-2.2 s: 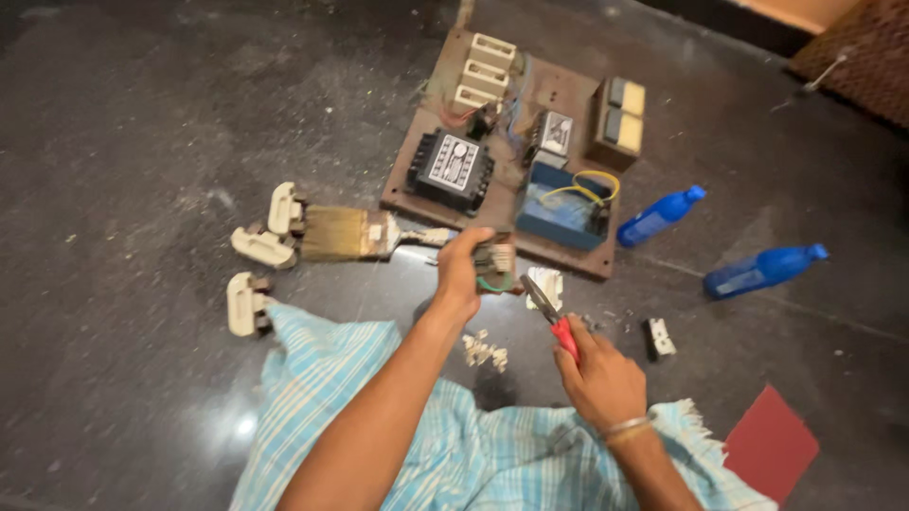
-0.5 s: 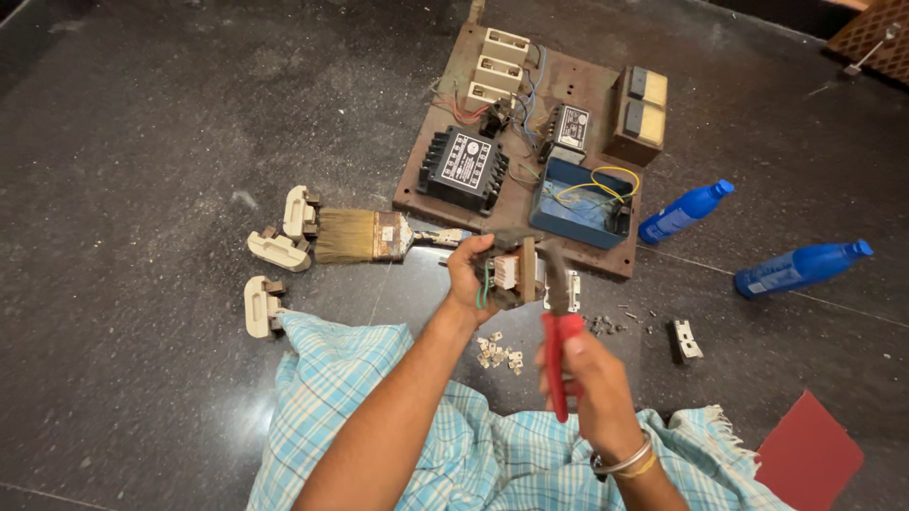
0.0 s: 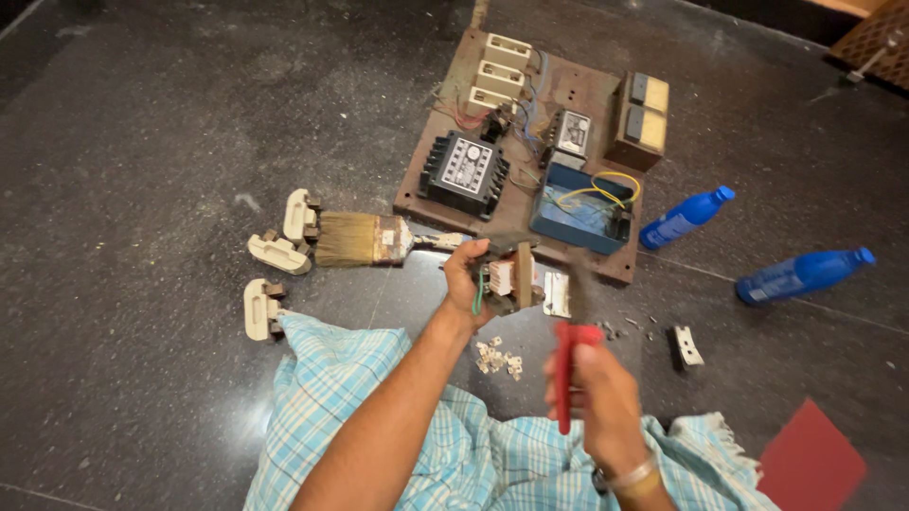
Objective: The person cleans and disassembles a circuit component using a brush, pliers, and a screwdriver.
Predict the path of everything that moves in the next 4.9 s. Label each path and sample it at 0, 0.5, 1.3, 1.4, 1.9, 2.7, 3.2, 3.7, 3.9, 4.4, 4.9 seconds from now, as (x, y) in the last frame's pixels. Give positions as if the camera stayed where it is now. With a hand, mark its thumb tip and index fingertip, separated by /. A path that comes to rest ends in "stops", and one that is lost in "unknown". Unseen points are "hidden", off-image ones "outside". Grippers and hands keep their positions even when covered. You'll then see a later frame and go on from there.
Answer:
black contactor component with green wire: (508, 277) (508, 280) (562, 311) (568, 326) (598, 332) (569, 316) (576, 311) (596, 303) (587, 303) (545, 293) (538, 286)
red-handled pliers: (575, 332) (591, 338) (601, 335) (602, 332) (642, 337) (639, 317) (629, 307) (631, 317) (624, 323) (628, 316) (589, 373)
left hand: (482, 241)/(522, 243) (476, 243)/(523, 247) (579, 342)/(566, 257) (584, 353)/(579, 270) (618, 365)/(586, 295) (545, 284)/(586, 315) (543, 280)/(588, 344) (557, 273)/(581, 301) (585, 288)/(575, 249) (522, 270)/(559, 284) (512, 264)/(551, 274)
right hand: (586, 351)/(555, 346) (599, 361)/(565, 343) (615, 337)/(579, 329) (602, 341)/(578, 337) (636, 347)/(611, 333) (621, 338)/(616, 313) (599, 325)/(597, 304) (631, 313)/(608, 300) (618, 313)/(596, 306) (618, 321)/(601, 313) (600, 403)/(607, 369)

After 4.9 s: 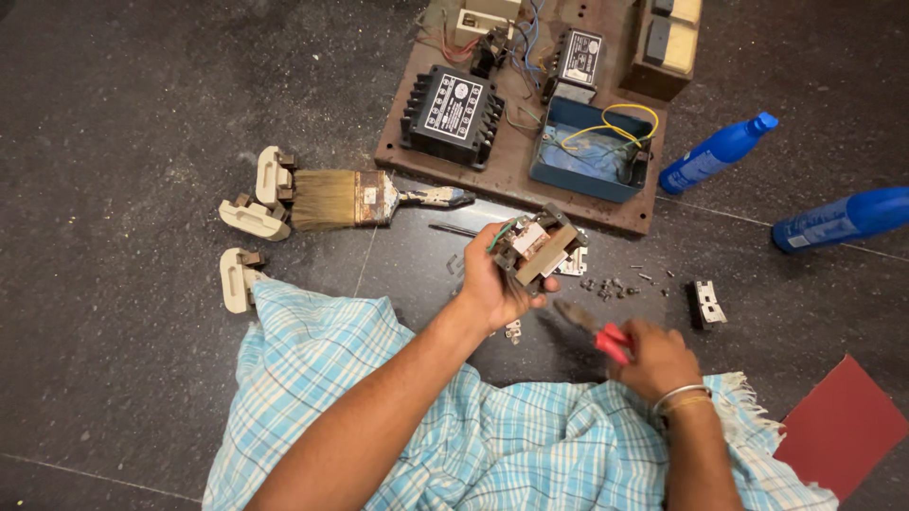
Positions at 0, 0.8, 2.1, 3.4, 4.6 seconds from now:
black contactor component with green wire: (537, 248) (519, 248) (551, 265) (580, 278) (575, 280)
red-handled pliers: (602, 335) (586, 327) (645, 349) stops
left hand: (507, 224)/(552, 234) (494, 217)/(547, 223) (522, 235)/(571, 253) (581, 286)/(568, 247) (576, 291)/(565, 262)
right hand: (613, 368)/(623, 331) (598, 337)/(603, 315) (609, 275)/(608, 264) (599, 292)/(604, 255) (598, 285)/(602, 255)

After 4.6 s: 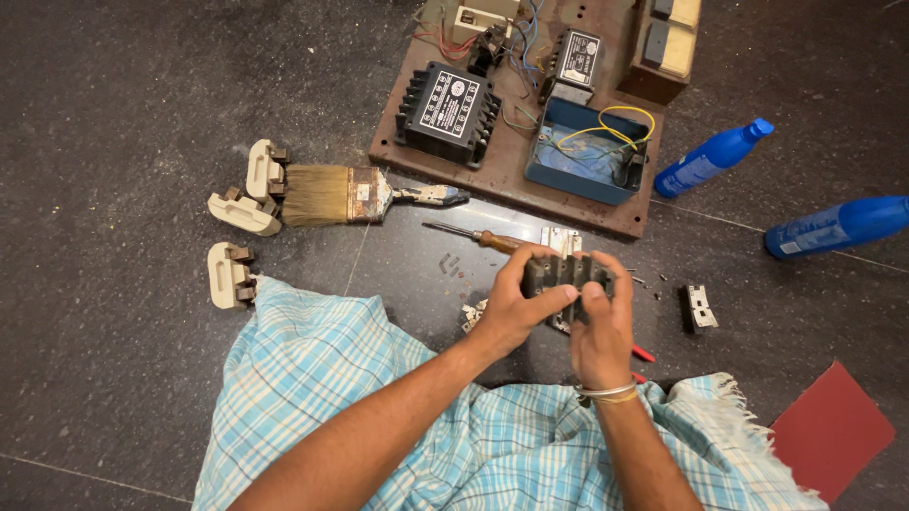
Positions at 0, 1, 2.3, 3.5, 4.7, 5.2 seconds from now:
black contactor component with green wire: (568, 281) (566, 279) (560, 275) (548, 279) (502, 246) (481, 230)
left hand: (569, 292)/(559, 263) (562, 284)/(558, 260) (558, 277)/(547, 259) (544, 243)/(558, 241) (505, 218)/(497, 225) (451, 198)/(466, 203)
right hand: (591, 287)/(596, 256) (596, 283)/(589, 256) (583, 284)/(585, 256) (578, 285)/(578, 269) (604, 295)/(603, 286) (509, 270)/(515, 240)

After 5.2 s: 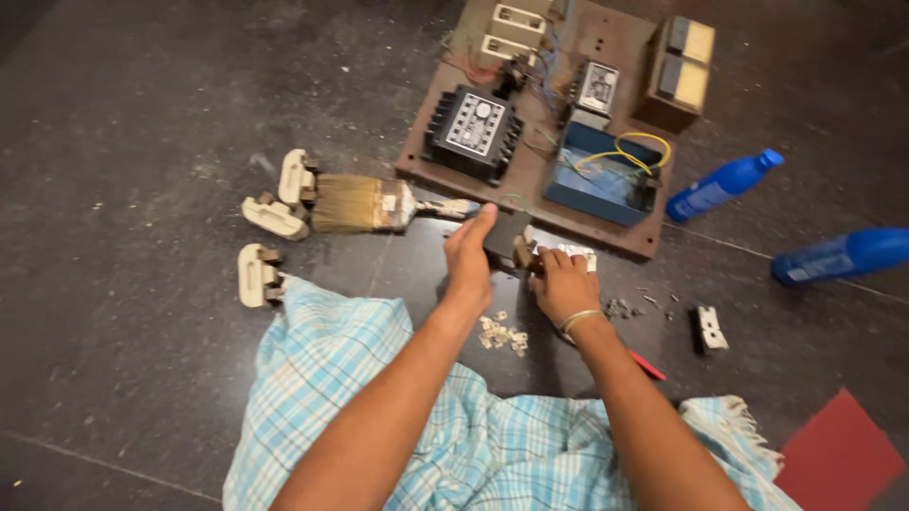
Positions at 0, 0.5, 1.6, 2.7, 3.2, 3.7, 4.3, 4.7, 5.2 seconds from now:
black contactor component with green wire: (508, 241) (535, 240) (503, 260) (518, 258) (506, 266) stops
red-handled pliers: (643, 365) (643, 365) (643, 365) (643, 365) (643, 365) (597, 347) (638, 287) (670, 303) (719, 282)
wooden-handled screwdriver: hidden hidden (616, 278) (560, 227) (523, 217) (531, 226) (532, 233) (530, 228) (531, 224)
left hand: (484, 209)/(497, 215) (562, 249)/(532, 196) (499, 239)/(489, 237) (540, 254)/(545, 240) (532, 244)/(534, 239) stops
right hand: (533, 282)/(540, 253) (576, 281)/(587, 268) (630, 280)/(638, 266) (554, 230)/(569, 212) (569, 277)/(584, 261) (615, 374)/(631, 336) (618, 302)/(632, 230) (612, 302)/(634, 221) (601, 274)/(638, 185)

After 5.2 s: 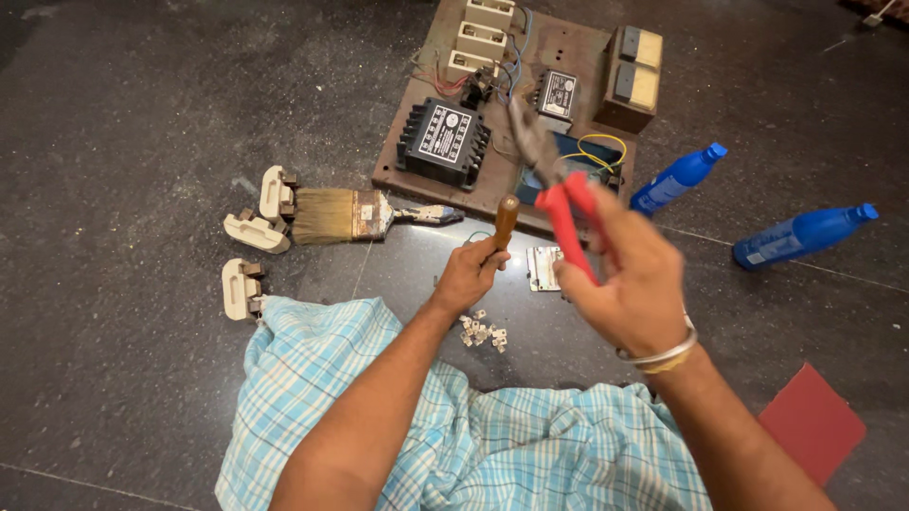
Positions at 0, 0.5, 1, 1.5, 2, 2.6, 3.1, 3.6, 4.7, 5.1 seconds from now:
black contactor component with green wire: (483, 271) (483, 271) (483, 271) (483, 271) (483, 271) (498, 267) (460, 205) (474, 212) (494, 223) (493, 223)
red-handled pliers: (558, 192) (546, 236) (547, 171) (573, 183) (623, 290) (609, 290) (606, 288) (594, 293) (558, 324) (557, 332)
wooden-handled screwdriver: (504, 230) (501, 243) (491, 226) (468, 210) (432, 209) (433, 236) stops
left hand: (506, 254)/(507, 247) (506, 259)/(504, 258) (498, 254)/(500, 251) (491, 244)/(497, 253) (428, 231)/(426, 238) (511, 284)/(470, 252) (426, 192)/(448, 193) (427, 194)/(471, 191) (459, 204)/(499, 206) (459, 203)/(497, 205)
right hand: (562, 265)/(588, 182) (561, 293)/(565, 215) (553, 256)/(578, 166) (578, 262)/(593, 173) (607, 328)/(622, 288) (598, 337)/(614, 295) (597, 335)/(615, 296) (591, 337)/(606, 298) (573, 370)/(588, 333) (570, 376)/(587, 342)

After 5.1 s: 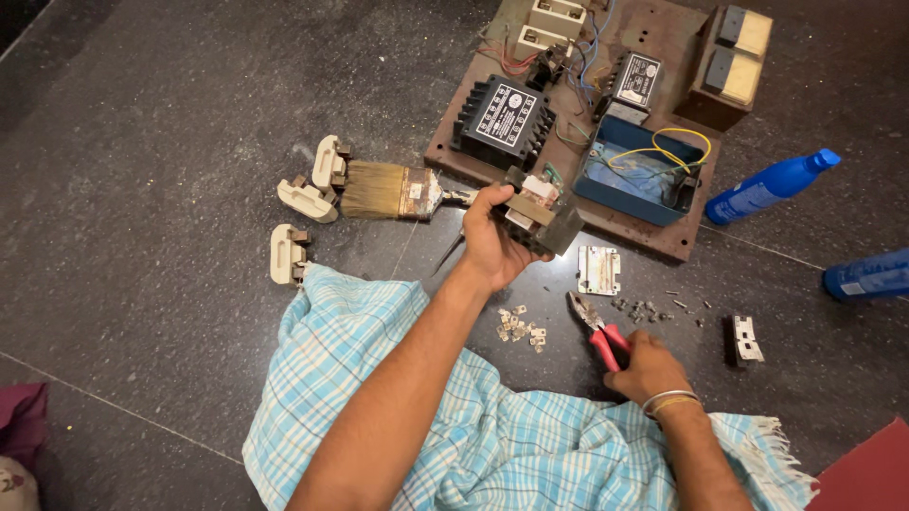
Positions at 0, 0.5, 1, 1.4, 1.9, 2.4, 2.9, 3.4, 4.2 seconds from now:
black contactor component with green wire: (537, 212) (537, 212) (568, 217) (616, 286) (610, 283) (578, 234) (586, 242) (584, 243) (579, 246)
red-handled pliers: (599, 332) (602, 337) (674, 288) (696, 297) (698, 302) (697, 319) (705, 287) (675, 300) (679, 304)
left hand: (504, 185)/(546, 190) (505, 184)/(548, 192) (565, 227)/(558, 205) (625, 338)/(608, 227) (628, 324)/(626, 248) (602, 269)/(584, 209) (597, 268)/(589, 211) stops
right hand: (609, 379)/(633, 345) (612, 372)/(621, 362) (648, 334)/(650, 298) (660, 335)/(663, 300) (678, 339)/(665, 302) (705, 357)/(724, 312) (710, 321)/(727, 272) (686, 338)/(698, 286) (685, 339)/(701, 288)

